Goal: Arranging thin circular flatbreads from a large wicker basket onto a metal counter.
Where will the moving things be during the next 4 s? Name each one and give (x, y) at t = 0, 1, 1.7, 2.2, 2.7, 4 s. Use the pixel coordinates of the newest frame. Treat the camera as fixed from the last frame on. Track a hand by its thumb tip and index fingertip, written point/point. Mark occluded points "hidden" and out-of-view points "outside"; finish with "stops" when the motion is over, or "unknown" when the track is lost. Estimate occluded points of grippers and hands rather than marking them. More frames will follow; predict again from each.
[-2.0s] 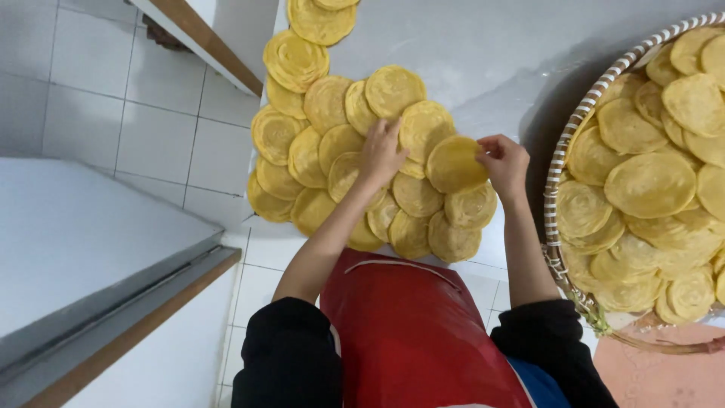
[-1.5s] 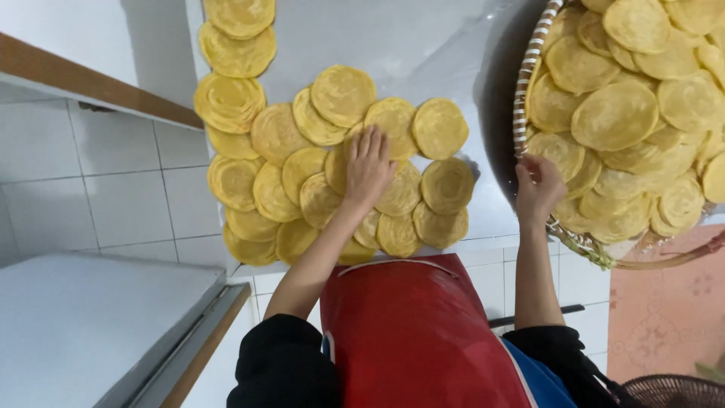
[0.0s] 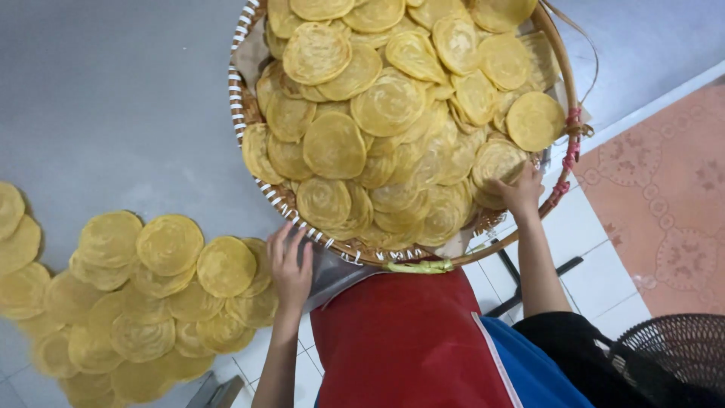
round yellow flatbread: (334, 145) (342, 155) (281, 286) (287, 281) stops
stack of yellow flatbreads: (498, 170) (528, 101) (539, 115) (266, 221) (205, 208) (215, 204)
left hand: (310, 243)/(301, 230) (340, 153)/(323, 145) (274, 286)/(264, 276) (240, 306)/(225, 299) (162, 353)/(153, 347) (176, 337)/(140, 324)
right hand: (493, 175)/(530, 158) (521, 104)/(554, 82) (557, 103)/(561, 81) (290, 211)/(283, 198) (228, 203)/(220, 179) (219, 217)/(226, 191)

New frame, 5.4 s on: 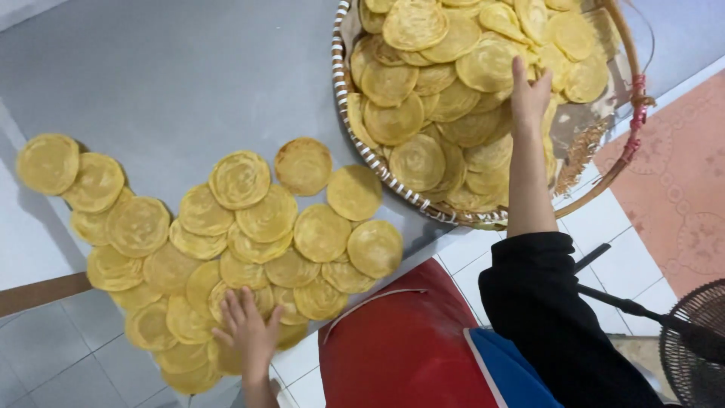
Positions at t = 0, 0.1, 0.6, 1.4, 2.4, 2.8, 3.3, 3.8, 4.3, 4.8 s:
stack of yellow flatbreads: (493, 65) (493, 60) (501, 56) (520, 68) (229, 143) stops
stack of yellow flatbreads: hidden hidden hidden hidden (519, 64) (510, 75) (457, 38) (427, 41) (327, 35) (287, 105)
round yellow flatbread: hidden hidden (391, 87) (391, 87) (391, 87) (391, 87) (397, 94) (388, 86) (279, 87) (253, 138)
left hand: (282, 301)/(243, 283) (280, 283)/(254, 270) (509, 132)/(480, 81) (500, 129)/(504, 107) (324, 198)/(307, 180) (422, 104)/(375, 85) (405, 81)/(379, 104) (396, 73)/(381, 79) (305, 79)/(274, 79) (423, 129)/(385, 82)
right hand: (505, 64)/(529, 60) (505, 66)/(518, 65) (523, 63)/(516, 56) (526, 79)/(538, 55) (510, 75)/(538, 51) (515, 72)/(519, 57) (479, 25)/(486, 5) (432, 28)/(443, 15) (340, 5)/outside (434, 71)/(441, 30)

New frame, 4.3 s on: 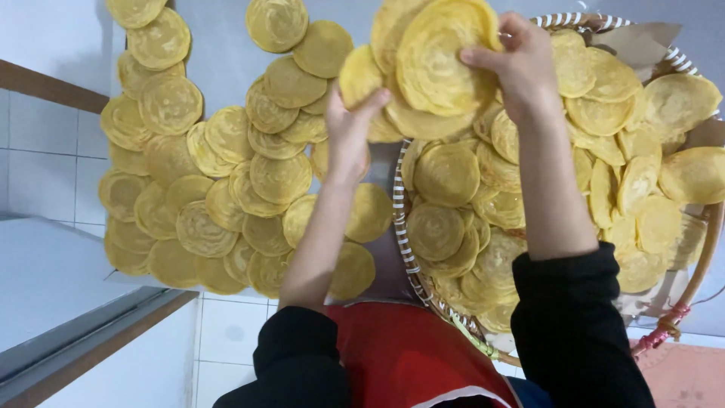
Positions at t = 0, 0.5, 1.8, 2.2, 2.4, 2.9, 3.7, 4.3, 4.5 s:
stack of yellow flatbreads: (442, 59) (363, 92) stops
round yellow flatbread: (362, 77) (310, 100) (310, 100) (310, 100) (310, 100) (310, 100) (310, 100) (310, 100) hidden
stack of yellow flatbreads: hidden (516, 134) hidden (406, 63) stops
round yellow flatbread: hidden hidden hidden hidden hidden (525, 145) (484, 126) (518, 115) (353, 69)
left hand: (386, 92)/(362, 69) (457, 205)/(457, 141) unknown
right hand: (467, 52)/(481, 35) (508, 162)/(542, 132) (443, 76)/(449, 75) (527, 163)/(557, 142) (571, 255)/(597, 244) (599, 325)/(624, 324) (538, 323)/(569, 307) (534, 320)/(563, 303) (554, 312)/(577, 301)

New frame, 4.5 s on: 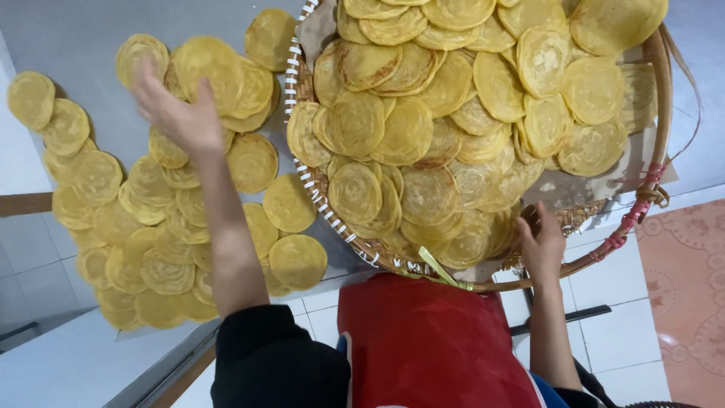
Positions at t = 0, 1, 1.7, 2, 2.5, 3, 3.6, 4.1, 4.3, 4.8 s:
round yellow flatbread: (207, 74) (219, 89) stops
stack of yellow flatbreads: (467, 238) (476, 240) (477, 245) (496, 249) (503, 84) outside stops
round yellow flatbread: (355, 193) (355, 193) (355, 193) (355, 193) (364, 189) (371, 188) (325, 180) (172, 96) stops
round yellow flatbread: hidden hidden hidden hidden hidden (333, 138) (333, 138) (333, 138) (331, 135) (321, 125)
left hand: (200, 81)/(147, 56) (236, 122)/(194, 107) (374, 180)/(362, 163) (412, 199)/(390, 174) (380, 185)/(357, 176) (378, 203)/(337, 172) (295, 183)/(277, 176) (375, 171)/(333, 149) (341, 139)/(322, 142) (341, 118)/(335, 118)
right hand: (513, 221)/(537, 201) (507, 226)/(508, 209) (482, 244)/(504, 219) (515, 250)/(522, 234) (530, 116)/(521, 67) (385, 115)/(401, 67) (412, 162)/(431, 116) (413, 147)/(437, 105) (386, 143)/(412, 96) (411, 116)/(415, 84)

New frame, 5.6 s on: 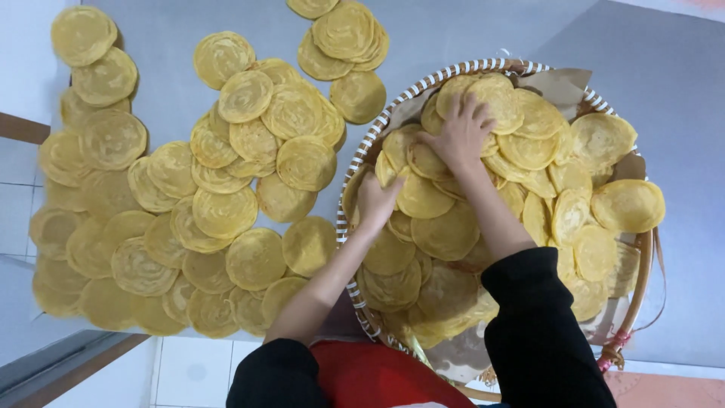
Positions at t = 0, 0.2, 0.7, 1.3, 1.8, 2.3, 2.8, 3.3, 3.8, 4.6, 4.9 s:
round yellow flatbread: (386, 170) (384, 178) (366, 197) (182, 317) (29, 316) outside outside (100, 68) (102, 59) stops
stack of yellow flatbreads: (494, 104) (496, 100) (538, 86) (212, 98) (158, 103) (158, 103) (158, 103) (158, 103) (149, 98) outside outside
stack of yellow flatbreads: hidden hidden hidden hidden (229, 124) (229, 124) (229, 124) (229, 124) (229, 124) (153, 32) outside
left hand: (402, 176)/(395, 177) (393, 180)/(386, 177) (362, 205)/(364, 205) (162, 328)/(173, 315) (4, 338)/(8, 330) outside outside (98, 39)/(98, 7) (154, 101)/(178, 80) outside outside
right hand: (417, 135)/(455, 90) (445, 111)/(461, 75) (544, 85)/(550, 77) (237, 171)/(218, 138) (143, 301)/(149, 283) outside/(4, 259) (22, 259)/(39, 247) (19, 251)/(44, 252) (130, 158)/(154, 160) (150, 37)/(154, 41) outside

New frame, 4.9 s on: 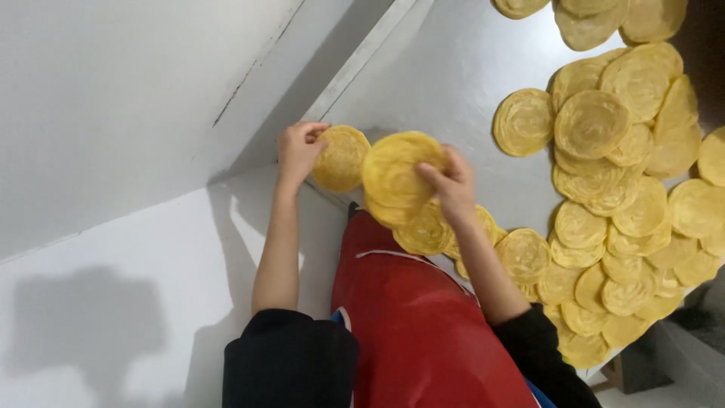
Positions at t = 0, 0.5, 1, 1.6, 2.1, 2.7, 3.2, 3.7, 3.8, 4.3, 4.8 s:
stack of yellow flatbreads: (339, 158) (327, 170) stops
stack of yellow flatbreads: (403, 172) (325, 125) (326, 125) (331, 135) stops
round yellow flatbread: (526, 121) (526, 121) (526, 123) (355, 96) stops
round yellow flatbread: (591, 124) (591, 124) (591, 124) (591, 124) (589, 129) (395, 136) stops
stack of yellow flatbreads: hidden hidden hidden hidden hidden (633, 139) (623, 147) (652, 156) (641, 164) (527, 190) (536, 199)
round yellow flatbread: hidden hidden hidden hidden (584, 90) (584, 90) (584, 90) (584, 110) (579, 115) (460, 158) (439, 189)
left hand: (330, 142)/(330, 128) (284, 118)/(283, 107) (321, 117)/(300, 99) (307, 106)/(307, 104) (341, 104)/(321, 82) (377, 128)/(368, 99) (457, 141)/(460, 105) (579, 97)/(554, 85) (563, 109)/(551, 100) (435, 165)/(427, 158) (445, 188)/(457, 155)
right hand: (429, 165)/(433, 150) (359, 118)/(363, 94) (501, 133)/(549, 89) (415, 80)/(433, 56) (589, 135)/(629, 127) (524, 140)/(569, 126) (627, 150)/(633, 158) (620, 164)/(651, 166) (595, 180)/(629, 181) (513, 212)/(553, 194) (524, 222)/(530, 223)

